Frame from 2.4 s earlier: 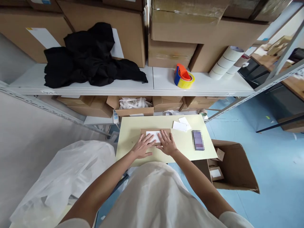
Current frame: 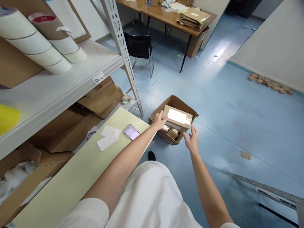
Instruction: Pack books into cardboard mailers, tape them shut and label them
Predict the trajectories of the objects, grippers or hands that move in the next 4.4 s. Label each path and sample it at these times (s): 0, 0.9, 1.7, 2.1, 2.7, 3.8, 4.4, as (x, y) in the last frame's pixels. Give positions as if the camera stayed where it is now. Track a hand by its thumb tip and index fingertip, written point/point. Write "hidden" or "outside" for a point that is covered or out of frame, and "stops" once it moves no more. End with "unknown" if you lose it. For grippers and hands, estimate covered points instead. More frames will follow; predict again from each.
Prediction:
left hand: (167, 118)/(162, 112) (121, 186)/(121, 186) outside outside outside unknown
right hand: (184, 133)/(191, 125) (134, 146)/(133, 139) outside outside outside outside unknown

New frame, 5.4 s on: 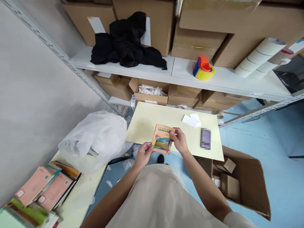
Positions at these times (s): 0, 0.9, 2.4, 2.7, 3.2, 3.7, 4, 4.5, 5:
small orange picture book: (162, 139) (164, 127) (171, 121) (172, 123) (165, 121) (162, 123) (153, 119) (143, 110) (143, 109)
left hand: (154, 146)/(153, 145) (157, 129)/(158, 129) (165, 130)/(165, 131) (158, 124)/(160, 124) (158, 123)/(158, 127) (155, 125)/(155, 121) (146, 123)/(146, 119) (138, 113)/(139, 111) (137, 112)/(138, 109)
right hand: (172, 131)/(170, 130) (170, 116)/(170, 110) (176, 113)/(175, 111) (174, 112)/(172, 113) (174, 121)/(173, 116) (169, 123)/(170, 121) (158, 118)/(158, 119) (147, 112)/(147, 110) (148, 112)/(148, 109)

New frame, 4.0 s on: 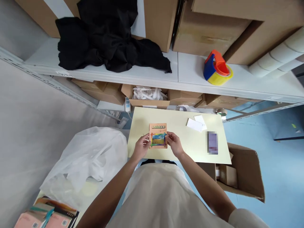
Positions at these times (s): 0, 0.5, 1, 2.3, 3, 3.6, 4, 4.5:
small orange picture book: (158, 136) (141, 118) (141, 116) hidden (141, 115) stops
orange and blue tape dispenser with yellow tape: (218, 68) (218, 68) (218, 68) (216, 71) (198, 136) (193, 140) stops
left hand: (152, 142)/(150, 135) (136, 122)/(137, 119) (135, 120)/(136, 117) (220, 75)/(212, 66) (198, 144)/(192, 135) unknown
right hand: (166, 136)/(165, 134) (147, 120)/(146, 117) (148, 119)/(148, 116) (232, 74)/(230, 73) (202, 145)/(206, 138) (197, 147)/(201, 142) (198, 147)/(202, 141) (182, 150)/(178, 145)

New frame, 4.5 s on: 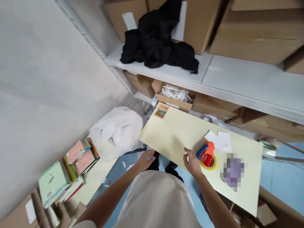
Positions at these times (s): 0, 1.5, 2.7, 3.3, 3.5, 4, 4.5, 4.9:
small orange picture book: (161, 111) (161, 111) (161, 111) (161, 111) (161, 111) (161, 111) (162, 112) (169, 120)
white foam wrapping sheet: hidden (90, 136) (150, 131) (163, 137) stops
left hand: (155, 158)/(156, 153) (105, 153)/(99, 140) (128, 109)/(130, 109) (157, 129)/(157, 120) (162, 141)/(161, 134) (161, 123)/(159, 118) (157, 116)/(158, 115) (161, 127)/(163, 122)
right hand: (186, 156)/(183, 150) (94, 132)/(100, 132) (189, 149)/(190, 147) (185, 155)/(193, 147) (175, 154)/(180, 145) (167, 130)/(173, 126) (162, 117)/(164, 116) (171, 127)/(173, 126)

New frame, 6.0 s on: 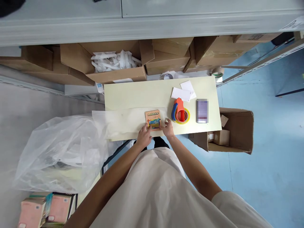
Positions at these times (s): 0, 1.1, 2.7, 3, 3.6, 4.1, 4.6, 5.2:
small orange picture book: (153, 120) (163, 117) (151, 115) (148, 115) (153, 115) (138, 118) (130, 110) (116, 95)
white foam wrapping sheet: (131, 124) (139, 116) (139, 115) (139, 116) (145, 118) (139, 120) (132, 111) (118, 96)
left hand: (151, 137)/(152, 127) (160, 125)/(163, 122) (145, 117)/(150, 116) unknown

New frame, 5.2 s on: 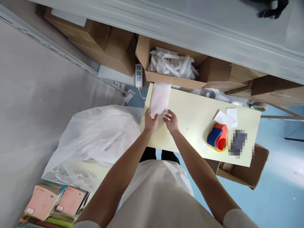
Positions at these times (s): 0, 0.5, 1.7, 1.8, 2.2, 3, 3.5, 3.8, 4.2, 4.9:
foldable cardboard mailer with white sticker: hidden outside outside outside outside outside outside outside outside (237, 197)
left hand: (157, 114)/(151, 108) (160, 158)/(157, 150) outside outside outside outside outside outside (164, 221)/(150, 207) (171, 156)/(176, 144)
right hand: (164, 118)/(167, 110) (175, 154)/(173, 147) outside outside outside outside outside outside (250, 214)/(241, 212) (250, 180)/(239, 166)

